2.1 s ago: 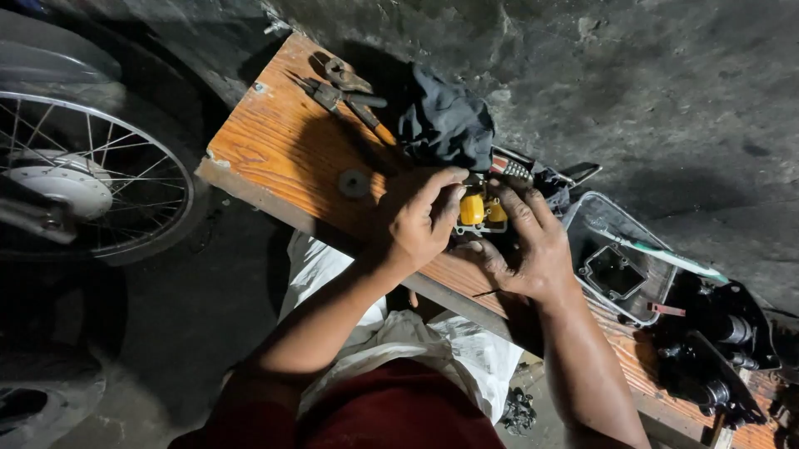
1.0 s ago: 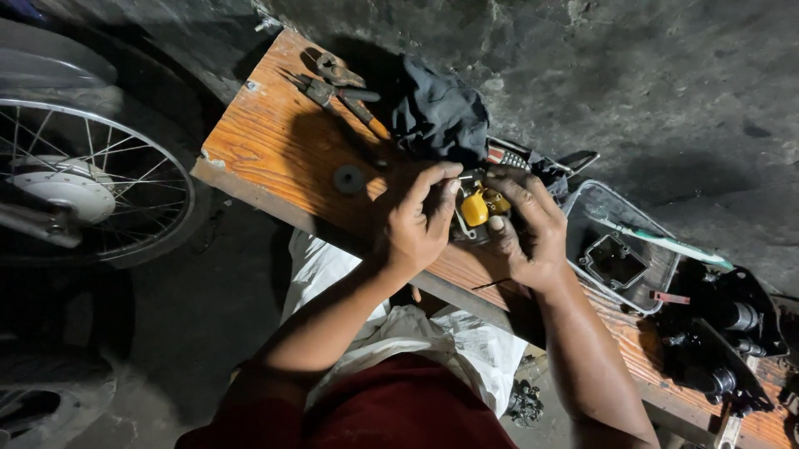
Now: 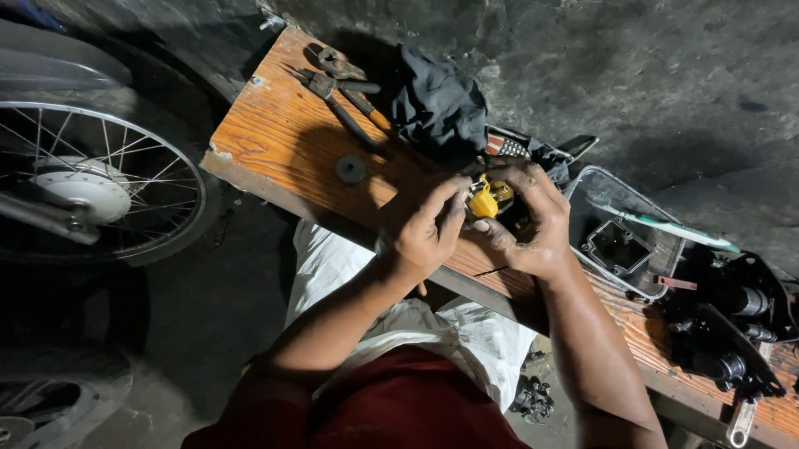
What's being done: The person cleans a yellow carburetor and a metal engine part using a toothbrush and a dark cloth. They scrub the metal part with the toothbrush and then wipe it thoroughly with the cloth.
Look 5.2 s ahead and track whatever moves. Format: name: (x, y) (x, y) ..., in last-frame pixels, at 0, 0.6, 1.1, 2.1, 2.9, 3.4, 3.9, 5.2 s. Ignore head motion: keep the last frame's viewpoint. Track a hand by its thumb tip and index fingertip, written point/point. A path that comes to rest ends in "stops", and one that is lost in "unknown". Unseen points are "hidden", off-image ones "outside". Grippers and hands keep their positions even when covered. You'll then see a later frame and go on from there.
small metal float pin: (476, 186) (472, 187) (470, 184) hidden (466, 167) (464, 167) (465, 167) (474, 165)
left hand: (464, 198)/(472, 190) (464, 197)/(470, 190) (459, 192)/(467, 183) (454, 172)/(469, 166) (462, 173)/(469, 165) (449, 168)/(460, 161) (457, 169)/(465, 162) (467, 164)/(471, 158)
right hand: (478, 222)/(494, 174) (475, 225)/(489, 179) (473, 225)/(488, 176) (469, 217)/(491, 169) (472, 214)/(494, 164) (480, 212)/(498, 169) (477, 211)/(494, 168) (475, 210)/(510, 152)

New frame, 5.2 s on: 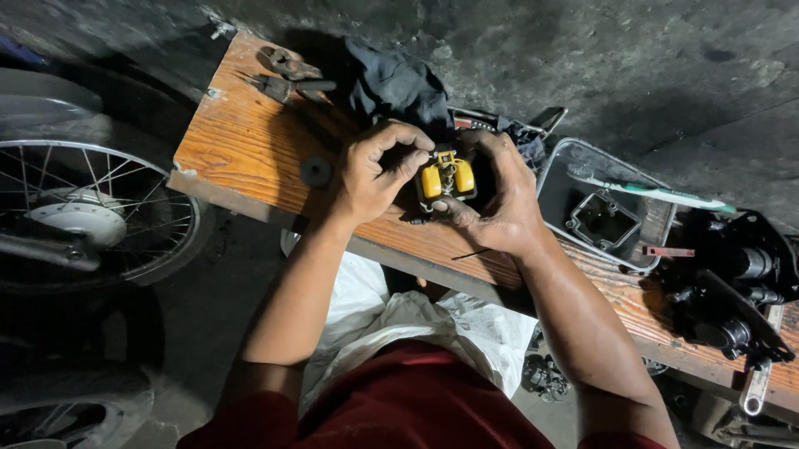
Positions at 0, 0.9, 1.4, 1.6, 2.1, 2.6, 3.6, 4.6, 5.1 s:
carburetor with yellow floats: (447, 180) (447, 179) (448, 179) (448, 179) (448, 180) (448, 179) (448, 180) (420, 165) (423, 166)
left hand: (426, 153)/(429, 146) (428, 151)/(433, 149) (432, 150)/(433, 146) (432, 150)/(434, 147) (431, 152)/(435, 146) (429, 152)/(435, 149) (420, 184)/(431, 145) (415, 204)/(392, 124) (417, 208)/(406, 134)
right hand: (436, 201)/(467, 136) (433, 200)/(460, 146) (435, 200)/(466, 144) (433, 200)/(469, 140) (436, 200)/(467, 141) (435, 199)/(466, 142) (441, 206)/(470, 141) (473, 201)/(488, 158) (476, 206)/(486, 174)

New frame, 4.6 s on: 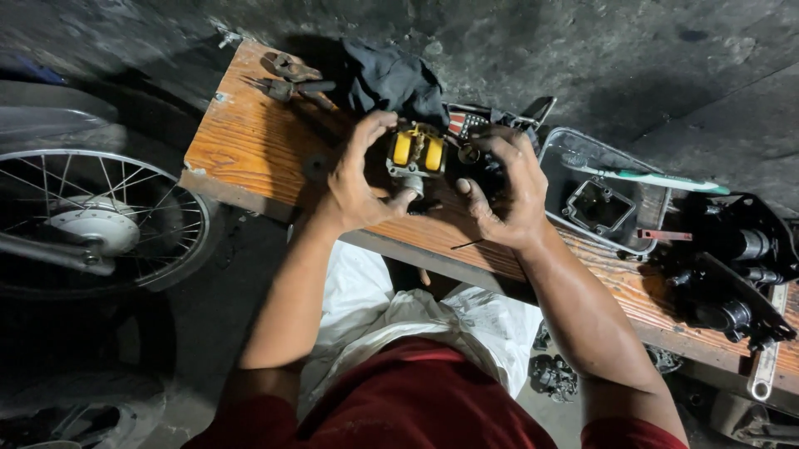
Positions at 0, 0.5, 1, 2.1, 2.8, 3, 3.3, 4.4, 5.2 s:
gray metal float bowl: (599, 207) (599, 207) (599, 207) (599, 207) (609, 190) (612, 186) (618, 176) (604, 165) (597, 160)
green and white toothbrush: (649, 177) (649, 177) (649, 177) (655, 156) hidden hidden hidden (708, 155) (681, 163)
left hand: (413, 194)/(389, 117) (415, 196)/(402, 125) (410, 195)/(406, 120) (615, 202)/(636, 187) (615, 234)/(594, 190) (621, 226)/(606, 171) (610, 212)/(627, 141) (580, 186)/(618, 124) (587, 187)/(609, 123)
right hand: (467, 185)/(480, 144) (469, 188)/(478, 158) (482, 196)/(485, 173) (632, 146)/(658, 141) (643, 188)/(652, 197) (650, 188)/(659, 185) (665, 172)/(671, 153) (686, 141)/(716, 178) (644, 155)/(664, 169)

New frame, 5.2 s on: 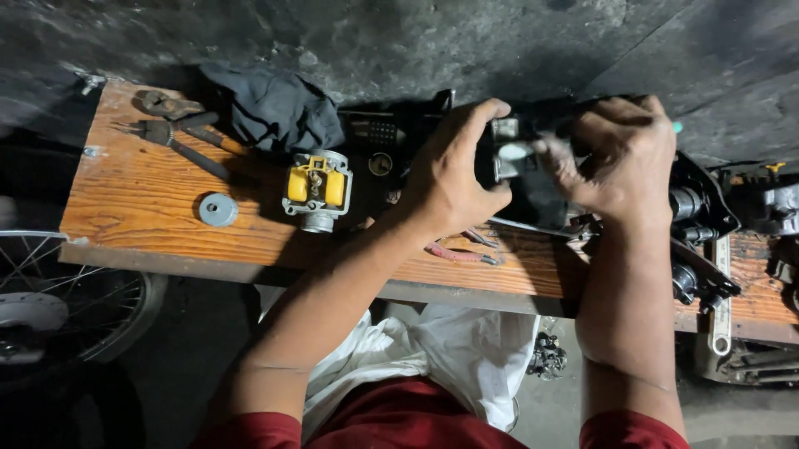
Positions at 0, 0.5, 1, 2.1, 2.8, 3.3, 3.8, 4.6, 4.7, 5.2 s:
green and white toothbrush: (587, 140) (579, 138) (586, 137) (612, 141) (610, 138) (613, 131) (608, 129) (627, 120) stops
right hand: (548, 138)/(574, 148) (545, 143)/(576, 157) (553, 139)/(589, 162) (559, 138)/(587, 150) (557, 135)/(577, 139) (566, 131)/(598, 146) (567, 133)/(599, 146) (584, 102)/(640, 145) (587, 105)/(642, 146) (586, 108)/(627, 145)

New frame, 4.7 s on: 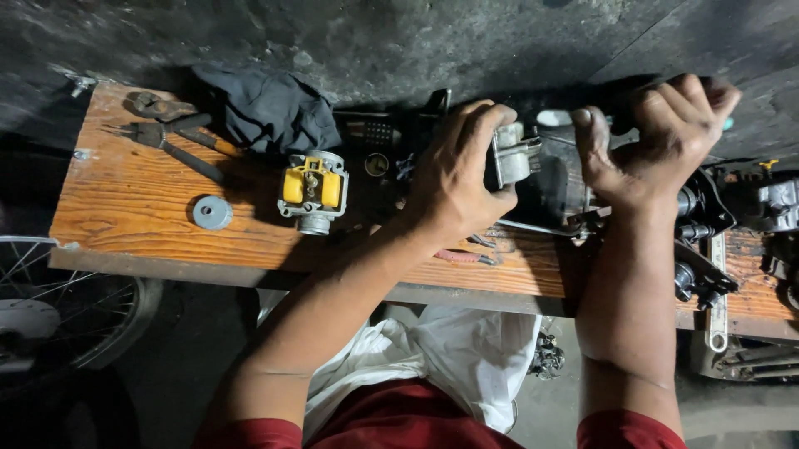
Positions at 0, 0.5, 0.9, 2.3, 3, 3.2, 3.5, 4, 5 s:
gray metal float bowl: (513, 156) (514, 156) (511, 165) (519, 145) (511, 124) (513, 125) (506, 124) (525, 146) (515, 132)
green and white toothbrush: (627, 121) (622, 123) (605, 137) (625, 124) (611, 140) (600, 139) (632, 128) (611, 122) (625, 124)
left hand: (504, 185)/(509, 117) (508, 183)/(509, 120) (505, 189)/(521, 121) (512, 174)/(514, 111) (507, 166)/(491, 91) (510, 168)/(495, 94) (511, 166)/(489, 92) (526, 184)/(514, 109) (520, 171)/(499, 99)
right hand: (586, 105)/(640, 146) (584, 108)/(626, 144) (576, 139)/(616, 161) (603, 107)/(623, 147) (578, 145)/(610, 165) (565, 141)/(607, 163) (610, 107)/(630, 145) (583, 101)/(616, 145) (602, 104)/(618, 143)

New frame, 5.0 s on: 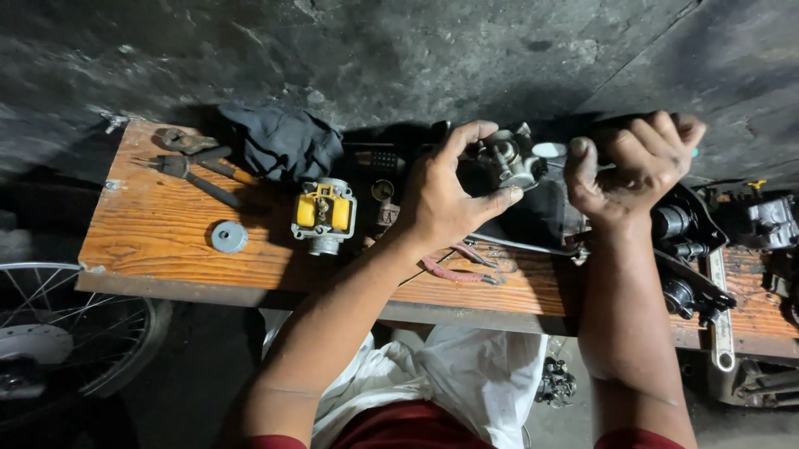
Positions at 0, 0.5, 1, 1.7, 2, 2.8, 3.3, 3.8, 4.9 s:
gray metal float bowl: (509, 160) (502, 157) (494, 141) (494, 166) (488, 168) (500, 177) (503, 176) (508, 185) (508, 188)
green and white toothbrush: (611, 151) (610, 158) (628, 165) (617, 161) (598, 160) (598, 159) (603, 157) (613, 152) (596, 156)
left hand: (516, 195)/(493, 130) (510, 187)/(488, 130) (499, 175)/(471, 112) (498, 194)/(495, 130) (493, 193)/(493, 133) (506, 199)/(503, 141) (507, 199)/(506, 140) (505, 204)/(513, 148) (504, 208)/(514, 152)
right hand: (587, 133)/(606, 168) (577, 152)/(606, 179) (569, 160)/(580, 147) (584, 141)/(608, 171) (557, 151)/(593, 176) (558, 156)/(599, 182) (573, 148)/(611, 181) (583, 141)/(607, 170) (568, 145)/(591, 175)

